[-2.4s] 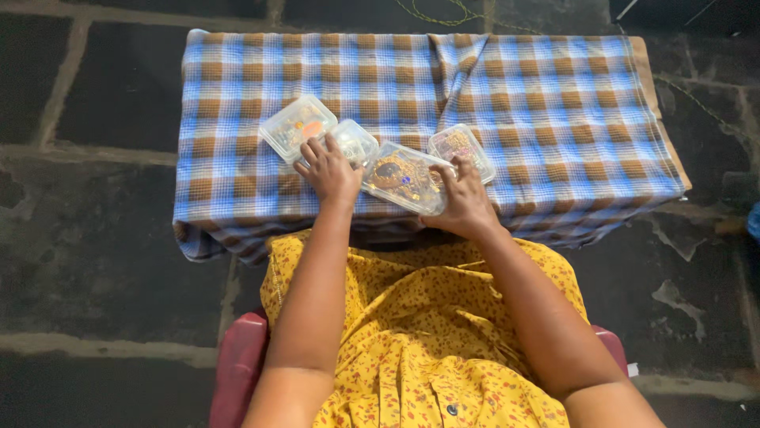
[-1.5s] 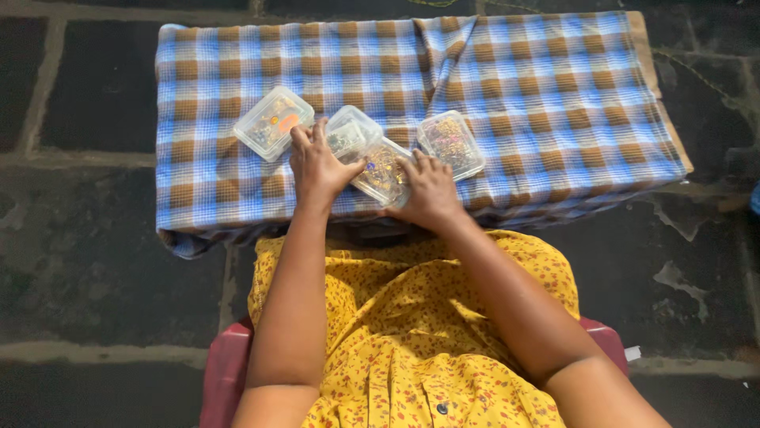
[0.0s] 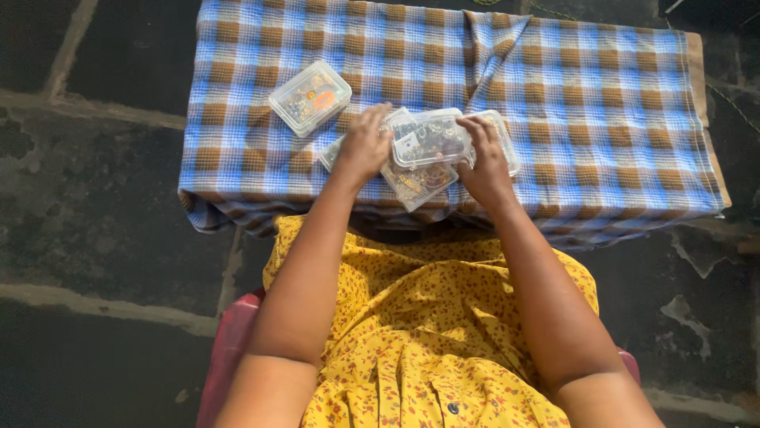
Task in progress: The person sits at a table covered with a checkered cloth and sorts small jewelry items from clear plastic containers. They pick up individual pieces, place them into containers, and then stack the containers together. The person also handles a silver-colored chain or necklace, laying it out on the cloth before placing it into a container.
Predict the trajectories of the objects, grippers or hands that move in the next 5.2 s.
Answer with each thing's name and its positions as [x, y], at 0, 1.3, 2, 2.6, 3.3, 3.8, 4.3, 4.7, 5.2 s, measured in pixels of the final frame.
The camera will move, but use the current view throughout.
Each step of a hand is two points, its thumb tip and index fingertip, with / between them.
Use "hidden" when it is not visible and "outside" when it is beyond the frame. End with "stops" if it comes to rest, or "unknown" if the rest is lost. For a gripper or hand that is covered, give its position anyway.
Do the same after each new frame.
clear container with orange item: [310, 97] [310, 97] [311, 93] [355, 88] [430, 136] [433, 144] [436, 140] [444, 141] [441, 133]
clear container with dark silver jewelry: [429, 138] [431, 189] stops
clear container with pink and gold beads: [499, 140] [499, 140] [499, 140] [499, 140] [499, 140] [499, 140] [487, 156] [497, 150] [500, 126]
left hand: [392, 131]/[387, 105] [370, 122]/[366, 127] [332, 117]/[283, 92] [374, 104]/[332, 74] [440, 196]/[406, 139] [415, 186]/[399, 138] [446, 173]/[403, 121] [434, 167]/[412, 120] [439, 159]/[410, 116]
right hand: [461, 163]/[459, 121] [446, 158]/[459, 133] [457, 149]/[463, 132] [455, 149]/[461, 132] [461, 148]/[463, 122] [509, 133]/[515, 118] [479, 174]/[513, 154] [508, 144]/[521, 148] [523, 131]/[529, 133]

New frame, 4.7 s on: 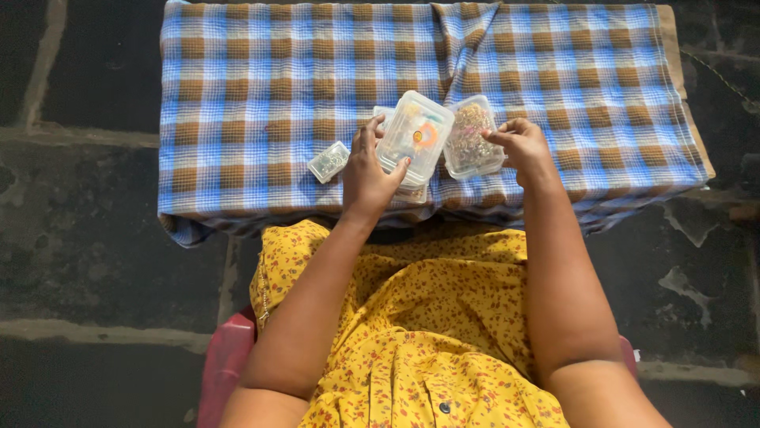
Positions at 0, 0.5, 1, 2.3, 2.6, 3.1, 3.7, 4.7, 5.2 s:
clear container with orange item: [414, 136] [411, 127] [380, 126] [369, 113] [371, 114] [380, 127] [408, 136] [420, 125] [423, 129]
clear container with pink and gold beads: [473, 138] [471, 114] [452, 132] [422, 159] [423, 147] [417, 143] [404, 183] [408, 167] [412, 169]
left hand: [408, 162]/[381, 117] [411, 153]/[380, 113] [359, 122]/[354, 111] [341, 117]/[346, 106] [340, 113]/[347, 106] [351, 117]/[360, 113] [384, 124]/[369, 100] [379, 109]/[399, 109] [381, 115]/[400, 102]
right hand: [483, 131]/[497, 133] [495, 117]/[501, 119] [484, 112]/[471, 114] [456, 141]/[457, 124] [460, 148]/[462, 101] [442, 134]/[440, 112] [444, 133]/[439, 115] [461, 140]/[436, 123] [462, 146]/[449, 125]

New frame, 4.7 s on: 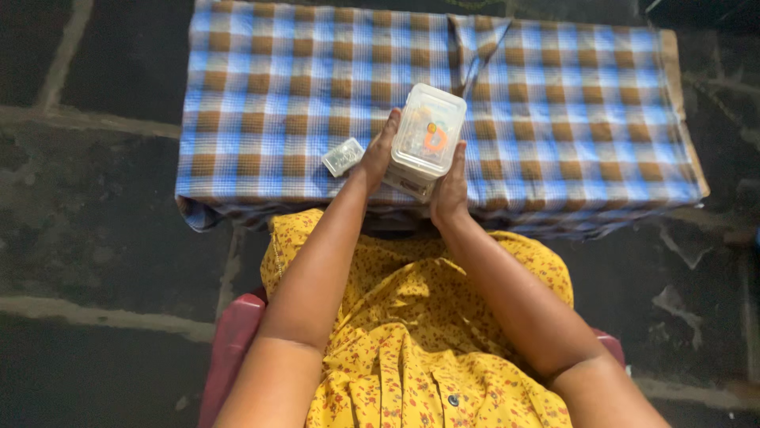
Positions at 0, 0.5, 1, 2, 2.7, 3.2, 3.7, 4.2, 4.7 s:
clear container with dark silver jewelry: [411, 180] [414, 181] [420, 174] [410, 168] [409, 178] [407, 186] [406, 175] [414, 182] [421, 157]
flat clear box with gold jewelry: [407, 189] [410, 193] [415, 187] [413, 192] [413, 192] [402, 195] [399, 185] [408, 194] [420, 167]
clear container with pink and gold beads: [414, 171] [418, 173] [425, 161] [415, 157] [413, 167] [410, 174] [413, 166] [419, 170] [422, 147]
tiny clear plastic box: [342, 157] [342, 157] [342, 157] [349, 160] [434, 147] [432, 137] [434, 132] [431, 133] [426, 108]
left hand: [391, 113]/[408, 117] [392, 119]/[410, 109] [410, 125]/[410, 105] [357, 167]/[337, 149] [452, 155]/[412, 125] [389, 142]/[401, 133] [393, 116]/[396, 117] [393, 153]/[355, 148] [386, 112]/[363, 110]
right hand: [466, 146]/[443, 131] [467, 151]/[454, 133] [452, 143]/[470, 122] [490, 153]/[499, 140] [491, 163]/[495, 148] [461, 160]/[457, 139] [455, 168]/[462, 156] [476, 119]/[457, 122] [470, 123]/[468, 128]

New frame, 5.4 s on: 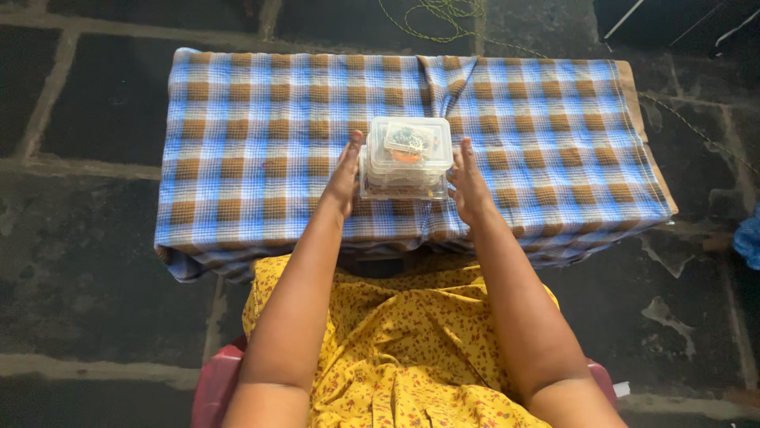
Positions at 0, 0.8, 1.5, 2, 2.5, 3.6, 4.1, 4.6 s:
clear container with orange item: [410, 145] [409, 145] [413, 136] [424, 148] [390, 139] [417, 156] [417, 154] [409, 156]
flat clear box with gold jewelry: [404, 194] [414, 192] [410, 183] [415, 188] [391, 185] [415, 194] [417, 193] [403, 199]
left hand: [359, 138]/[348, 140] [403, 168]/[382, 126] [388, 158]/[364, 124] [374, 178]/[360, 156] [363, 159]/[346, 131] [408, 195]/[394, 123] [408, 174]/[373, 118] [377, 144]/[348, 144]
right hand: [468, 143]/[452, 146] [430, 154]/[436, 130] [458, 146]/[468, 126] unknown

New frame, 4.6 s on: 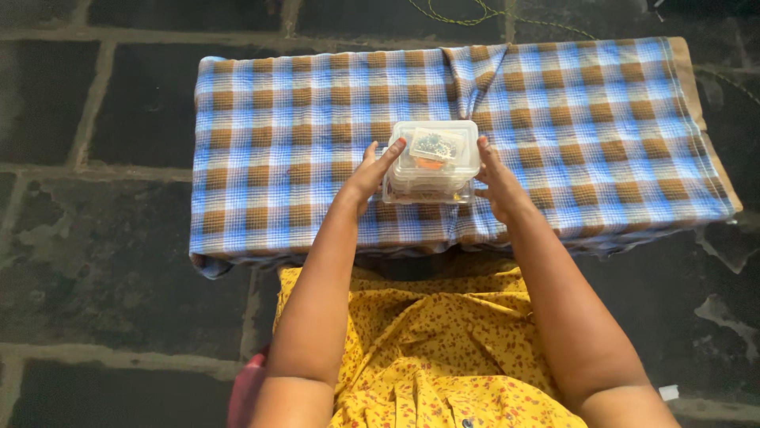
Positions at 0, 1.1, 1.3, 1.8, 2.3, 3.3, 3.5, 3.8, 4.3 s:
clear container with orange item: [433, 152] [353, 160] [361, 162] [370, 159] stops
clear container with dark silver jewelry: [429, 189] hidden hidden [355, 194] stops
flat clear box with gold jewelry: [427, 197] [363, 210] stops
clear container with pink and gold beads: [430, 181] hidden hidden [363, 190] stops
tiny clear plastic box: [433, 146] [358, 156] [368, 142] [480, 160] [462, 190] [448, 169] [450, 169] [451, 170] [460, 183]
left hand: [400, 145]/[371, 142] [325, 136]/[331, 132] [338, 136]/[341, 124] [470, 195]/[471, 186] [460, 203]/[449, 188] [446, 181]/[440, 172] [449, 181]/[442, 171] [450, 181]/[444, 170] [451, 186]/[449, 166]
right hand: [483, 144]/[480, 149] [356, 174]/[363, 140] [375, 161]/[383, 133] [491, 170]/[489, 149] [477, 190]/[473, 166] [466, 180]/[466, 180] [467, 185]/[468, 183] stops

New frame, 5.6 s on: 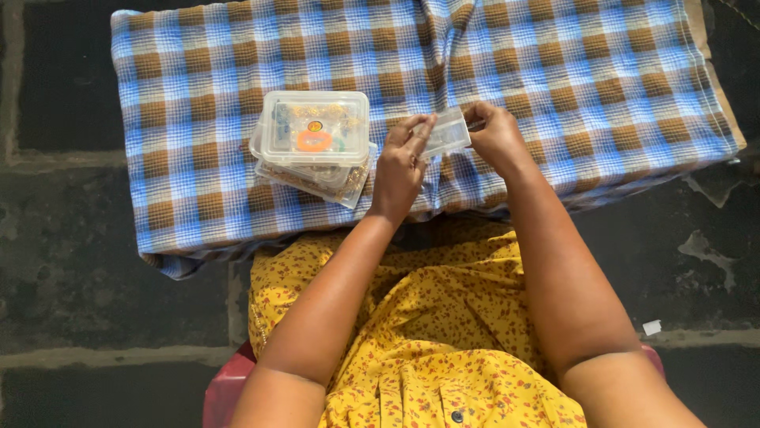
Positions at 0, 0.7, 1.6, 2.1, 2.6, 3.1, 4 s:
tiny clear plastic box: [443, 133] [412, 147] [421, 147] [414, 142] stops
silver necklace: hidden [436, 136] [482, 113] [466, 124] [450, 128] [456, 137] [477, 172]
left hand: [420, 155]/[435, 114] [394, 142]/[384, 126] [416, 150]/[402, 123] [462, 161]/[457, 125] [428, 135]/[432, 130] [410, 120]/[415, 118] [431, 156]/[429, 147]
right hand: [457, 136]/[461, 123] [436, 147]/[432, 126] [505, 91]/[509, 86] [496, 103]/[495, 93] [502, 98]/[501, 90] [513, 103]/[513, 94] [525, 137]/[526, 137]

